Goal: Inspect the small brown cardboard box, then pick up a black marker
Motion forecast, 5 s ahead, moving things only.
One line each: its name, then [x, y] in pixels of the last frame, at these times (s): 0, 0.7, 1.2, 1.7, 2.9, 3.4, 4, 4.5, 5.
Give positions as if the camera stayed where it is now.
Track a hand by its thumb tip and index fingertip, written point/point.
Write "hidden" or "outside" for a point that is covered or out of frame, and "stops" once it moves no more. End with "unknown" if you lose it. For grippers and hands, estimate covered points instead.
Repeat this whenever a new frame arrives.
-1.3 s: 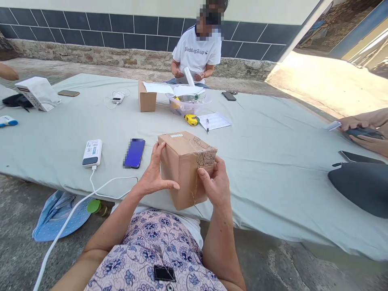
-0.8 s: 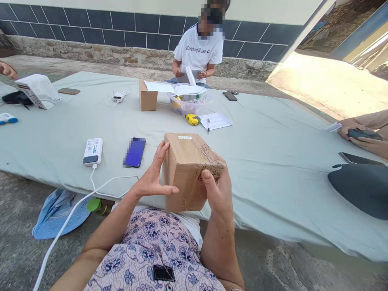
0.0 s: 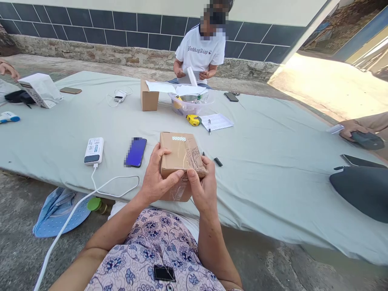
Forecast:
small brown cardboard box: [180, 165] [175, 163] [175, 162] [176, 162] [173, 158] [174, 157] stops
black marker: [204, 155] [204, 155] [204, 155] [204, 155] hidden hidden hidden [203, 161] [234, 167]
left hand: [181, 171]/[170, 153] [177, 164]/[165, 150] [181, 169]/[165, 150] [178, 172]/[166, 149] [175, 162]/[157, 132] [176, 161]/[159, 130] [178, 164]/[158, 131] [177, 160]/[156, 129] [177, 159]/[157, 130]
right hand: [188, 167]/[196, 156] [190, 168]/[189, 151] [192, 165]/[188, 151] [183, 167]/[189, 152] [186, 158]/[188, 146] [186, 155]/[188, 145] [197, 155]/[189, 147] [200, 166]/[197, 165] [229, 168]/[234, 167]

